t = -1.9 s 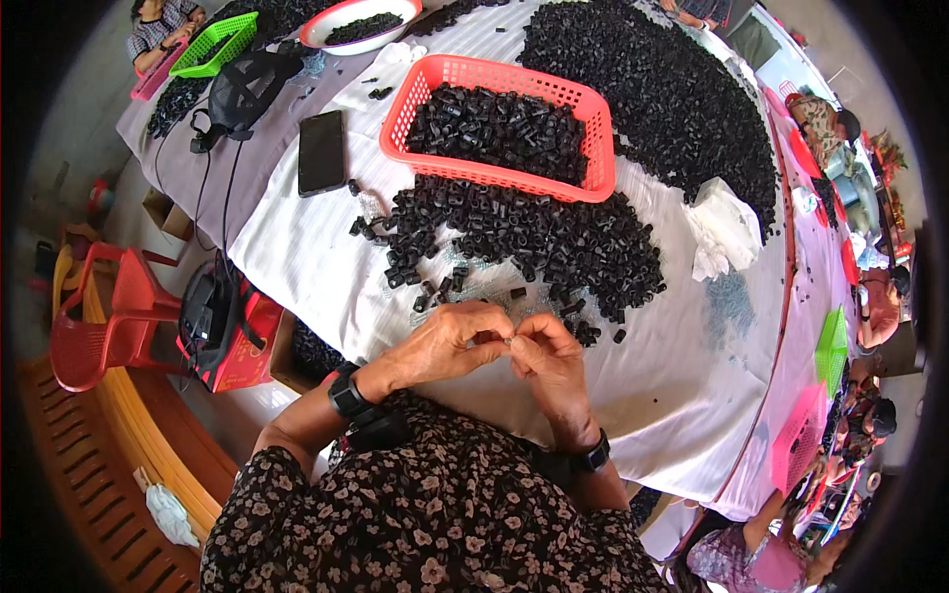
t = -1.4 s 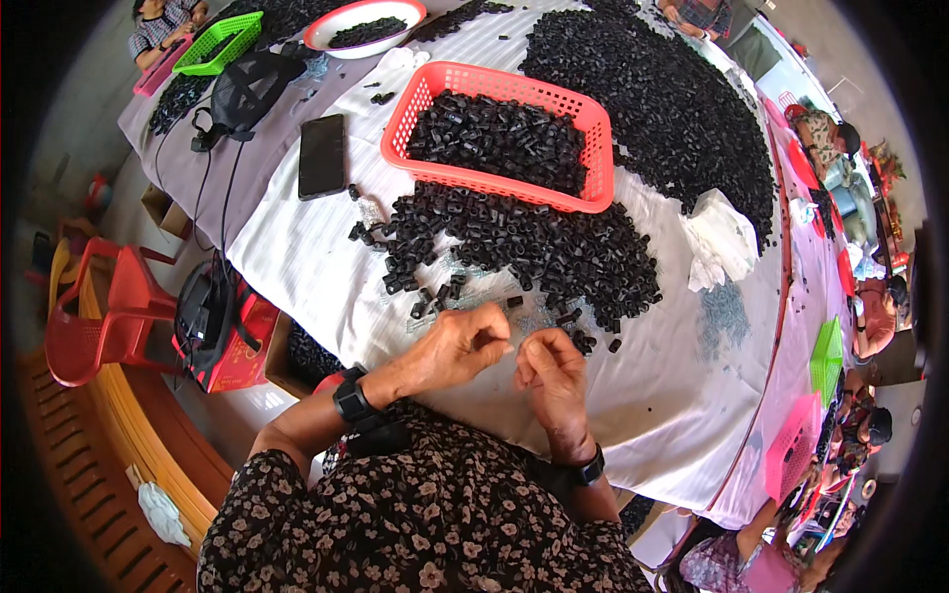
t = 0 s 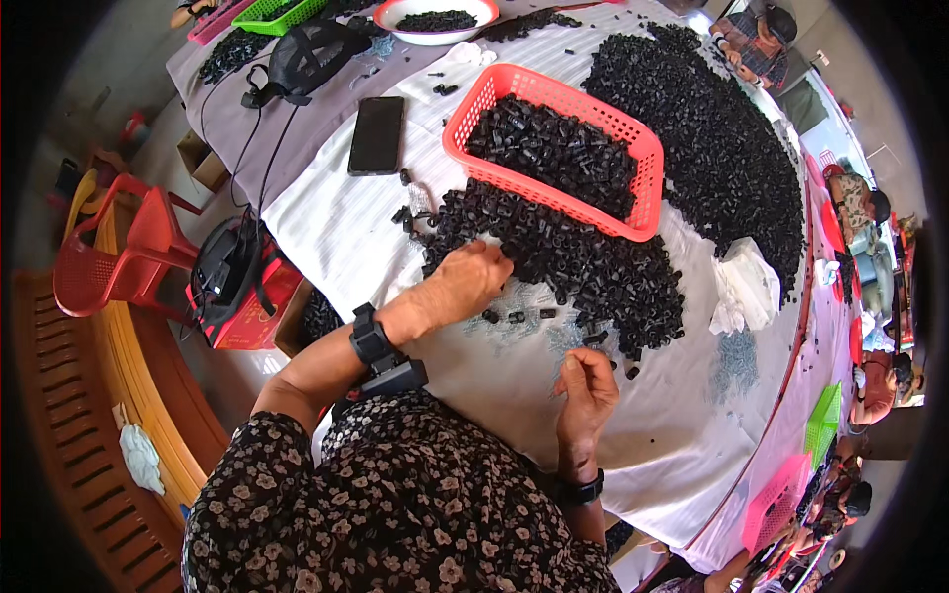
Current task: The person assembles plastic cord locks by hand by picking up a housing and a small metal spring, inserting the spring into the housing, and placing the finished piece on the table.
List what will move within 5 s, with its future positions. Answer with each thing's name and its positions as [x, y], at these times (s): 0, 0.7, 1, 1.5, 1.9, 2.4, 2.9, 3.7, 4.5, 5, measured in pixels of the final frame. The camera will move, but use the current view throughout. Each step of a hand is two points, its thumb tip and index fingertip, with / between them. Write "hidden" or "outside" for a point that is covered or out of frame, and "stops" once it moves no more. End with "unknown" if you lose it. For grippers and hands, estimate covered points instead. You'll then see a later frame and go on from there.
black plastic cord lock housing: hidden [525, 313] [520, 313] [516, 305] [518, 327] [495, 335] [479, 314] [498, 310] [500, 322] [502, 325]
small metal spring: hidden [545, 311] [531, 313] [530, 319] [524, 327] hidden hidden hidden hidden hidden
black plastic cord lock plunger: hidden hidden hidden hidden hidden hidden hidden [529, 302] [512, 320] [512, 319]
left hand: [493, 287]/[498, 276] [519, 321]/[530, 312] [516, 322]/[528, 311] [508, 300]/[521, 295] [509, 323]/[517, 316] [496, 345]/[499, 336] [474, 319]/[482, 307] [490, 319]/[496, 306] [495, 333]/[497, 321] [497, 336]/[498, 322]
right hand: [570, 361]/[571, 358] [553, 315]/[560, 305] [539, 320]/[541, 311] [541, 322]/[544, 316] [532, 330]/[535, 325] [512, 340]/[516, 336] [520, 272]/[515, 264] [530, 306]/[530, 291] [517, 331]/[517, 316] [520, 327]/[523, 314]

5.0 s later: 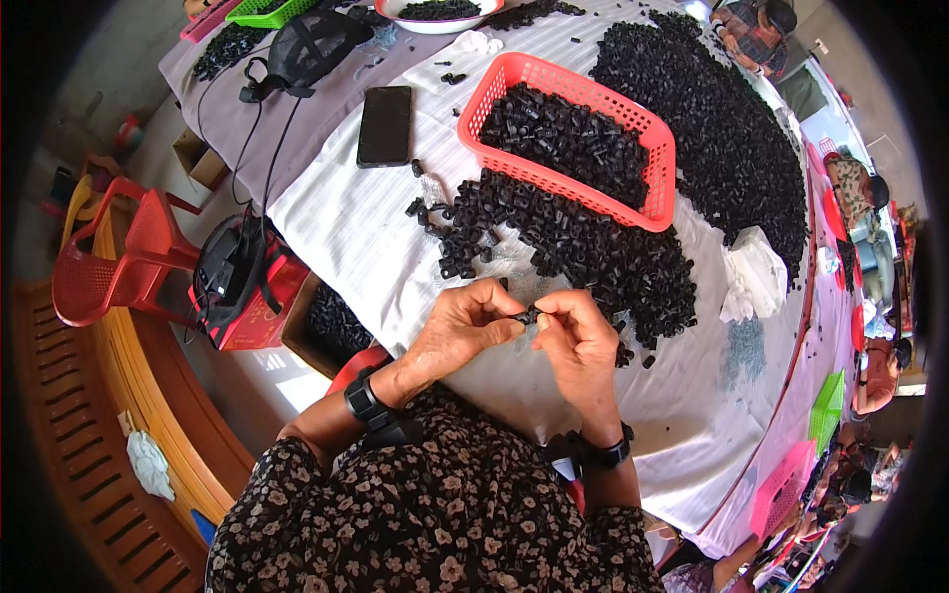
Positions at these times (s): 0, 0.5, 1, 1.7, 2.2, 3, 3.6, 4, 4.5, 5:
black plastic cord lock housing: [523, 317] [522, 317] [527, 323] [529, 327] [533, 333] stops
black plastic cord lock plunger: [534, 311] [535, 310] [536, 322] [545, 324] stops
left hand: [519, 329]/[519, 315] [519, 327]/[519, 318] [523, 334]/[526, 324] [524, 338]/[527, 324] [528, 341]/[531, 328] stops
right hand: [542, 319]/[545, 306] [554, 326]/[552, 302] [548, 332]/[544, 319] [554, 329]/[552, 317] [549, 335]/[549, 322] [552, 337]/[550, 320] [556, 341]/[550, 321] [550, 337]/[548, 324] [562, 338]/[552, 324] [553, 338]/[553, 328]

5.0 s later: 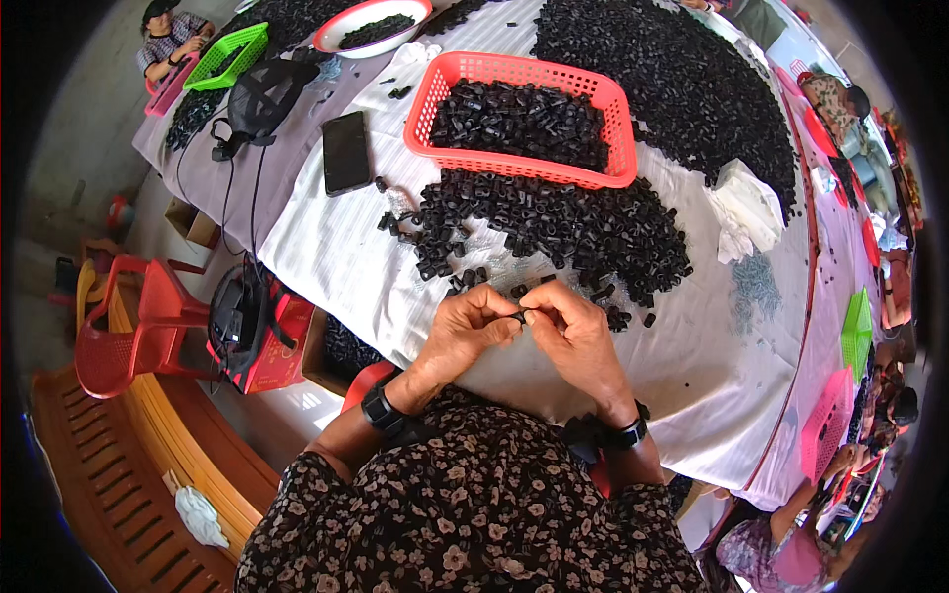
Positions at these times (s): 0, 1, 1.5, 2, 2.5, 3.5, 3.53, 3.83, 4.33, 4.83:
left hand: [517, 325]/[517, 317] [507, 322]/[499, 323] [500, 320]/[498, 312] [431, 220]/[436, 219] [422, 206]/[422, 206] [523, 260]/[559, 236] [519, 260]/[554, 236] [461, 248]/[491, 225] [475, 252]/[485, 246] [481, 261]/[486, 247]
right hand: [538, 316]/[535, 306] [509, 336]/[505, 309] [499, 334]/[495, 303] [610, 338]/[608, 334] [513, 333]/[524, 329] [536, 333]/[545, 330] [536, 334]/[545, 330] [537, 337]/[543, 334] [539, 334]/[545, 331] [546, 331]/[549, 323]

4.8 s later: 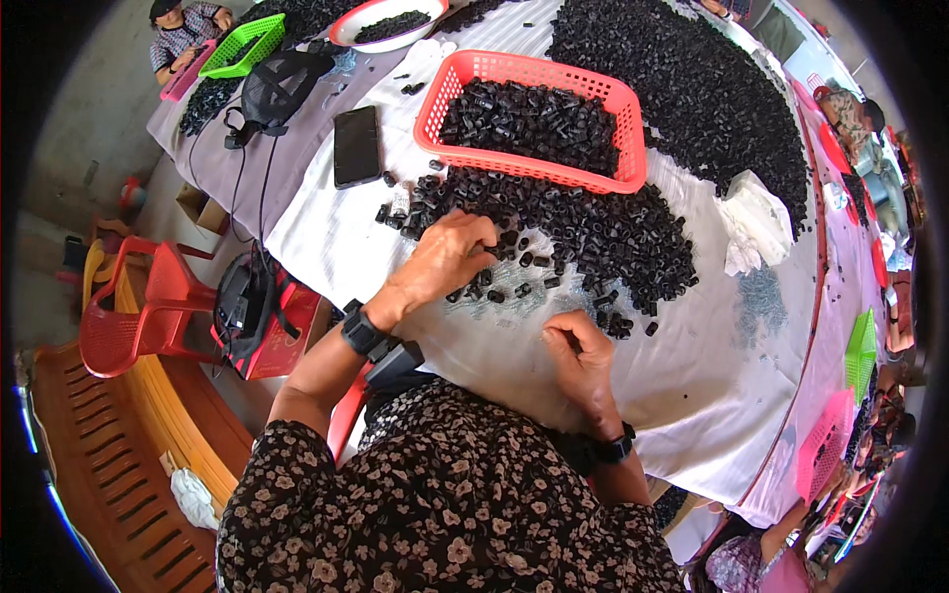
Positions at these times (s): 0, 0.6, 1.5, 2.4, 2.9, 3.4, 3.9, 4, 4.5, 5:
black plastic cord lock housing: [488, 249] [510, 309] [508, 306] [512, 350] [499, 337] [487, 319] [503, 318] [506, 319] [505, 323] [499, 323]
left hand: [486, 260]/[491, 246] [505, 317]/[511, 303] [507, 320]/[511, 302] [510, 361]/[515, 350] [498, 345]/[501, 336] [486, 328]/[488, 319] [501, 327]/[507, 314] [501, 329]/[507, 317] [503, 331]/[506, 322] [499, 329]/[496, 327]
right hand: [546, 333]/[550, 325] [530, 315]/[532, 305] [535, 307]/[536, 298] [520, 357]/[531, 354] [508, 261]/[507, 253] [516, 246]/[512, 240] [527, 311]/[520, 301] [523, 315]/[516, 303] [521, 323]/[518, 311] [515, 326]/[514, 324]

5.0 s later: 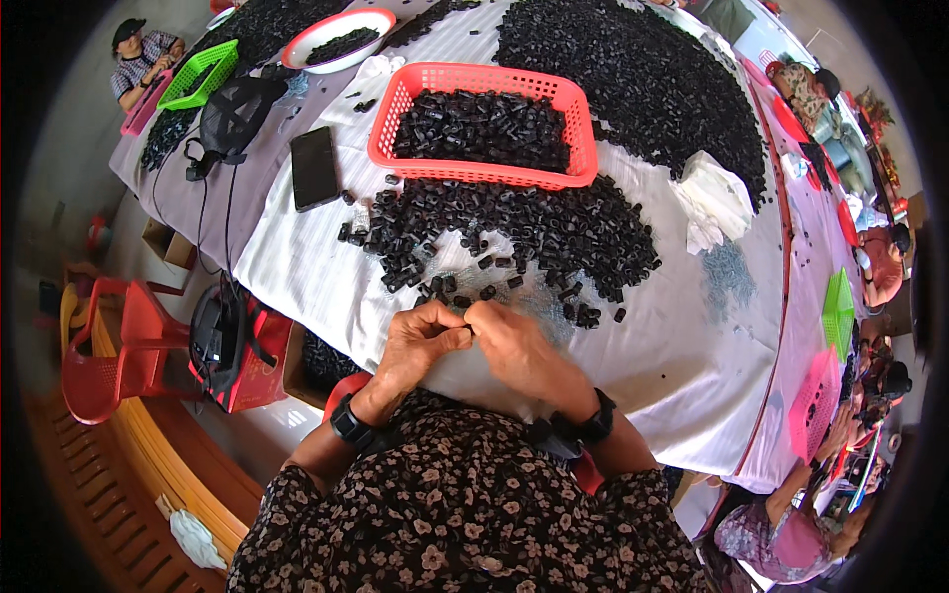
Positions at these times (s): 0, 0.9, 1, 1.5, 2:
black plastic cord lock housing: [469, 328] hidden hidden hidden [481, 299]
left hand: [468, 333]/[466, 331] [464, 323]/[465, 323] [462, 314]/[464, 320] [457, 299]/[460, 310] [468, 297]/[469, 291]
right hand: [483, 328]/[482, 326] [472, 335]/[469, 307] [471, 331]/[466, 309] [466, 314]/[465, 287] [473, 318]/[479, 278]

